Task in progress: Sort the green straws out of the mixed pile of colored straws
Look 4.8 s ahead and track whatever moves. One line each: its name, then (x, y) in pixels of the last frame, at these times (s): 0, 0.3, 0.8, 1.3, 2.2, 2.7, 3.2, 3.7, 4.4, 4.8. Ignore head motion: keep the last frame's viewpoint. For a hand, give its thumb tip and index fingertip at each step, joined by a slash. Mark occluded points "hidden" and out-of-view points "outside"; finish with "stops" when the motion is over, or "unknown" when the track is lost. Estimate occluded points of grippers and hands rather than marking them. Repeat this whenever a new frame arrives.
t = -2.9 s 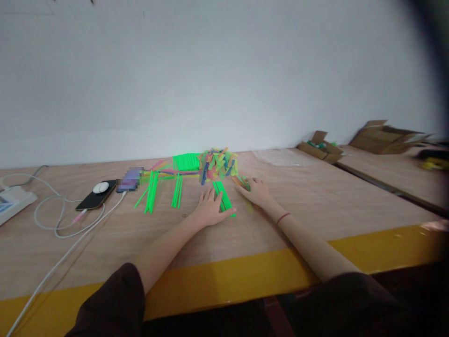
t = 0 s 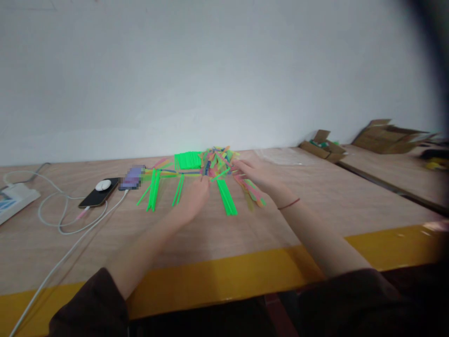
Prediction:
green straw: (220, 175) (236, 180) (212, 195) hidden hidden hidden hidden hidden hidden hidden
green straw: (180, 191) (180, 191) (180, 191) (180, 191) (197, 178) (211, 181) (206, 181) (230, 201) (219, 206) (219, 206)
green straw: (176, 192) (176, 192) (176, 192) (176, 192) (176, 192) (176, 192) (176, 192) (176, 192) (219, 179) (195, 185)
pink flat strip: (228, 166) (246, 162) (256, 178) (243, 184) (247, 187) (247, 187) (247, 187) hidden hidden hidden
blue flat strip: (189, 172) (189, 172) (189, 172) (189, 172) (198, 165) (224, 174) (269, 169) (248, 187) stops
yellow flat strip: hidden hidden hidden (186, 176) (186, 176) (186, 176) (186, 176) (186, 176) (222, 166) (269, 170)
left hand: (207, 182)/(207, 183) (223, 188)/(230, 180) (214, 195)/(216, 195) (204, 188)/(202, 187) (194, 184)/(191, 187) (204, 190)/(202, 191) (201, 189)/(204, 183) (227, 192)/(223, 192) (204, 187)/(207, 185) (195, 196)/(196, 198)
right hand: (233, 162)/(231, 169) (236, 165)/(241, 173) (251, 174)/(253, 179) (243, 178)/(246, 183) (252, 175)/(253, 183) (235, 178)/(235, 186) (261, 164)/(262, 168) (244, 182)/(246, 185) (226, 169)/(227, 177) (262, 167)/(264, 171)

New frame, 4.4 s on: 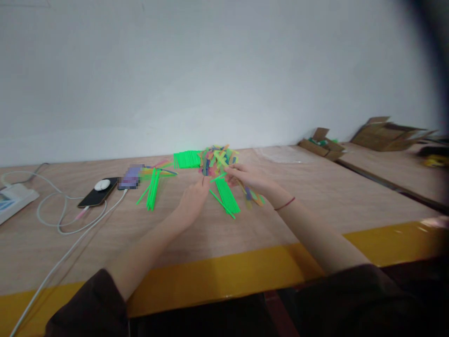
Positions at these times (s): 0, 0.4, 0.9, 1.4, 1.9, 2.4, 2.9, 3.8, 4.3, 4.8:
green straw: (217, 178) (194, 184) hidden hidden hidden hidden hidden hidden hidden hidden
green straw: hidden hidden hidden hidden hidden hidden (172, 169) (229, 198) hidden hidden
yellow flat strip: (221, 165) (268, 169) (249, 182) hidden hidden hidden hidden hidden hidden hidden
pink flat strip: (162, 163) (162, 163) (162, 163) (162, 163) (162, 163) (162, 163) (183, 155) (241, 182) stops
left hand: (203, 186)/(206, 184) (194, 195)/(195, 197) (225, 195)/(218, 194) (234, 221)/(223, 199) (192, 188)/(189, 185) (157, 182)/(155, 185) (169, 175)/(170, 176) (232, 194)/(228, 191) (247, 215)/(241, 198) (162, 181)/(150, 182)
right hand: (225, 167)/(226, 176) (261, 166)/(263, 169) (244, 176)/(247, 184) (238, 182)/(244, 179) (239, 185)/(243, 181) (239, 184)/(242, 181) (236, 167)/(233, 167) (242, 179)/(244, 181) (243, 187)/(239, 177) (240, 186)/(242, 176)

